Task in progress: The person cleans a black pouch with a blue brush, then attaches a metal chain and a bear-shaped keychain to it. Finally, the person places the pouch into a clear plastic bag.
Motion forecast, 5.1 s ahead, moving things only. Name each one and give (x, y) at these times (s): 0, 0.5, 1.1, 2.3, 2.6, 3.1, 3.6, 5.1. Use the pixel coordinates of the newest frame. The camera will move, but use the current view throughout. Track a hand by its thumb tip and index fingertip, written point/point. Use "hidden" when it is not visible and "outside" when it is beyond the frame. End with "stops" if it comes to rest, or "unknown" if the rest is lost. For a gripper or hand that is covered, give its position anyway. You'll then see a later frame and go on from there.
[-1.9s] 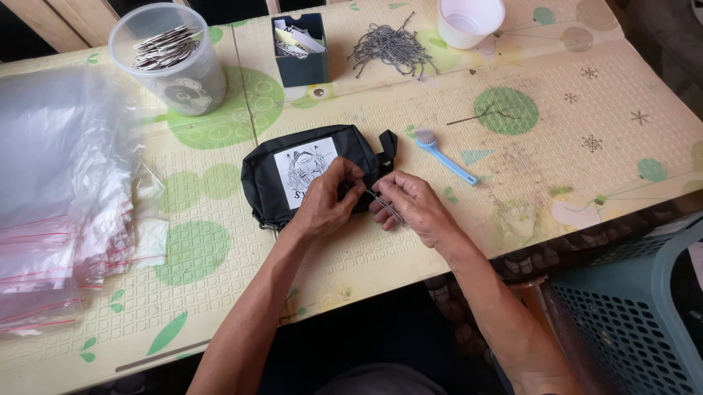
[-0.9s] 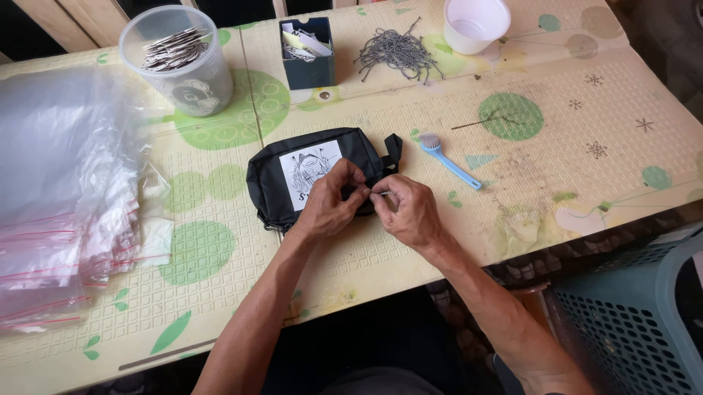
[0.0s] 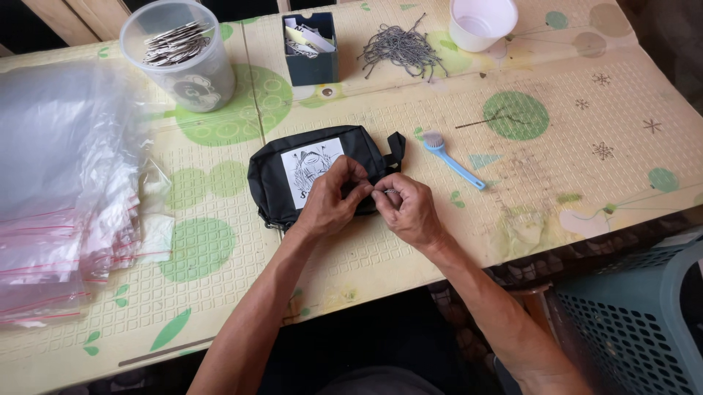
brown and white bear-like keychain: hidden hidden hidden outside (302, 98) (367, 168) (377, 175) (375, 183)
left hand: (368, 188)/(363, 178) (314, 122)/(310, 113) (163, 24)/(166, 11) outside (293, 103)/(304, 82) (365, 173)/(373, 165) (371, 179)/(378, 171) (374, 178)/(376, 153)
right hand: (377, 194)/(377, 193) (376, 193)/(376, 194) (375, 191)/(378, 198) (373, 192)/(377, 198) (375, 186)/(377, 187) (381, 180)/(380, 183) stops

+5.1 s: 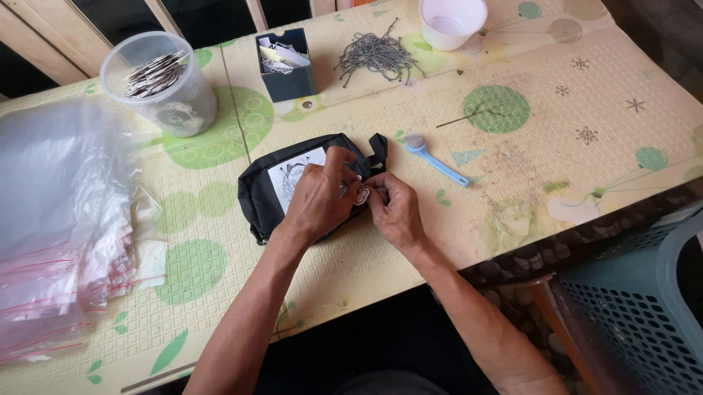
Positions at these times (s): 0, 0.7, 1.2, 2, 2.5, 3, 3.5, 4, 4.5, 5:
left hand: (354, 186)/(352, 163) (362, 189)/(357, 190) (355, 190)/(353, 192) (362, 208)/(363, 191) (360, 200)/(365, 191) (364, 192)/(366, 189) (363, 192)/(362, 190) (362, 190)/(364, 190) (362, 193)/(361, 190) (355, 191)/(366, 187)
right hand: (366, 188)/(360, 186) (362, 191)/(360, 188) (366, 193)/(361, 194) (376, 194)/(375, 193) (381, 186)/(375, 183) (392, 206)/(386, 194) (389, 206)/(378, 197) (387, 210)/(380, 200) (376, 195)/(375, 191) (375, 197)/(376, 195)

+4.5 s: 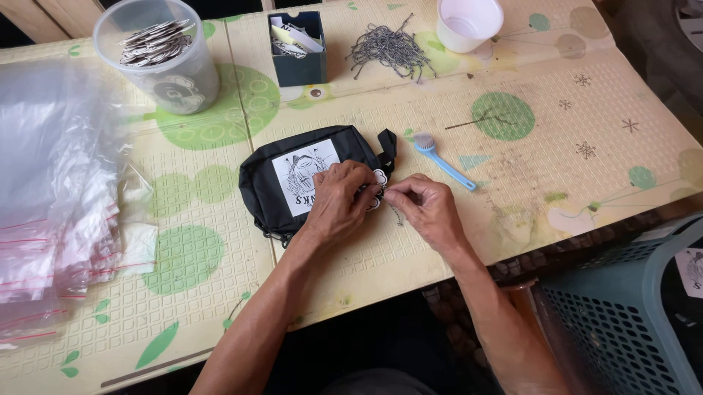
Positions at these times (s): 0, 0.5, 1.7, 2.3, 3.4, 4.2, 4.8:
metal ball chain: (395, 212) (394, 212) (384, 199) (397, 205) (385, 195) (388, 232) (389, 235)
right hand: (388, 193)/(386, 189) (385, 195)/(386, 192) (389, 209)/(393, 194) (404, 207)/(399, 210) (384, 192)/(380, 191) (381, 185)/(379, 186) (393, 207)/(379, 214)

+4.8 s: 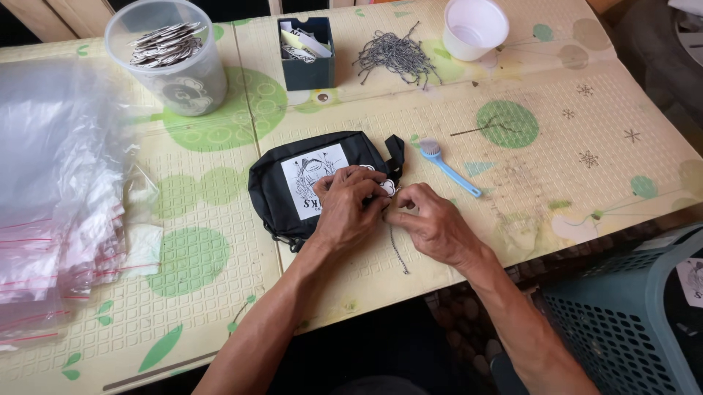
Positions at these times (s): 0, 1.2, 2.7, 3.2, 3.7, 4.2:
metal ball chain: (394, 240) (389, 219) (384, 202) stops
left hand: (386, 203)/(386, 202) (386, 204)/(388, 203) (380, 204)/(382, 203) (366, 201)/(371, 190) (371, 204)/(379, 194) (361, 201)/(374, 195)
right hand: (399, 213)/(385, 219) (400, 202)/(397, 198) (396, 198)/(390, 200) (395, 201)/(395, 203) (395, 201)/(396, 204) (393, 206)/(397, 211)

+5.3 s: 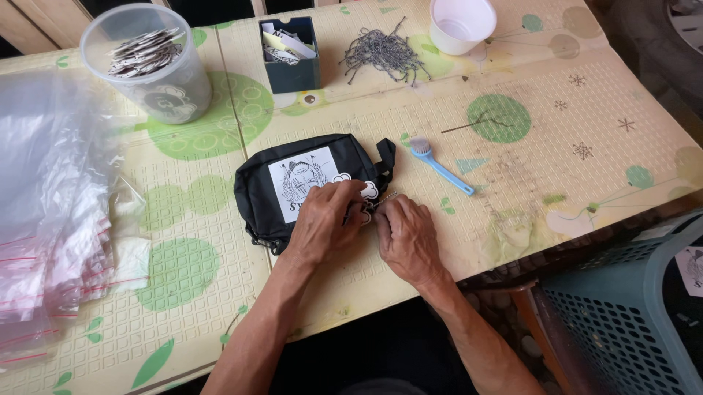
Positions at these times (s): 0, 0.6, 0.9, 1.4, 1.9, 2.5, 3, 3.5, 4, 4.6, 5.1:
metal ball chain: (383, 201) (380, 204) (378, 201) (361, 198) (366, 203) stops
white NAWRI sticker: hidden hidden hidden hidden hidden hidden (263, 32) (250, 21) (243, 60) (225, 162) (242, 156)
left hand: (360, 204)/(363, 195) (353, 201)/(357, 197) (330, 187)/(328, 179) (273, 170)/(247, 153) (270, 181)/(250, 156) (253, 174)/(240, 158) (251, 173)/(241, 158) (252, 172)/(243, 158) (252, 147)/(260, 149) (274, 166)/(269, 156) (278, 167)/(276, 155)
right hand: (376, 212)/(381, 216) (376, 213)/(380, 218) (366, 219)/(380, 211) (348, 211)/(364, 163) (346, 211)/(364, 173) (338, 166)/(352, 139) (305, 43)/(300, 32) (298, 35)/(296, 33) (300, 121)/(297, 125) (298, 157)/(291, 154) (299, 163)/(299, 140)

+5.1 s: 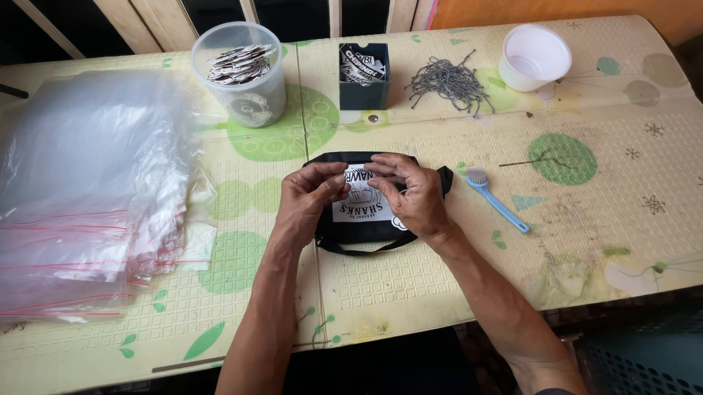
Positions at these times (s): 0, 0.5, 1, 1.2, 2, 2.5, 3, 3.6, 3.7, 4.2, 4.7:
black pouch with white printed patch: (370, 201) (370, 201) (366, 199) (366, 200) (367, 199) (369, 199) (389, 204) (403, 209) stops
white NAWRI sticker: (359, 174) (357, 175) (356, 189) (356, 192) (394, 208) stops
clear plastic zip bag: (92, 179) (92, 179) (92, 179) (92, 179) (92, 179) (86, 191) (86, 188) (84, 189) (80, 189) (163, 209) (262, 223)
left hand: (345, 179)/(344, 167) (342, 179)/(338, 164) (317, 172)/(314, 163) (315, 185)/(310, 174) (301, 191)/(296, 181) (149, 158)/(141, 169) (110, 174)/(118, 171) (98, 178)/(98, 179) (87, 171)/(88, 172) (212, 165)/(223, 173) (309, 239)/(295, 216)
right hand: (367, 178)/(371, 157) (370, 181)/(368, 167) (368, 191)/(361, 181) (369, 193)/(363, 183) (419, 182)/(422, 177) (416, 191)/(420, 189) (438, 198)/(443, 190) (454, 210)/(457, 204) stops

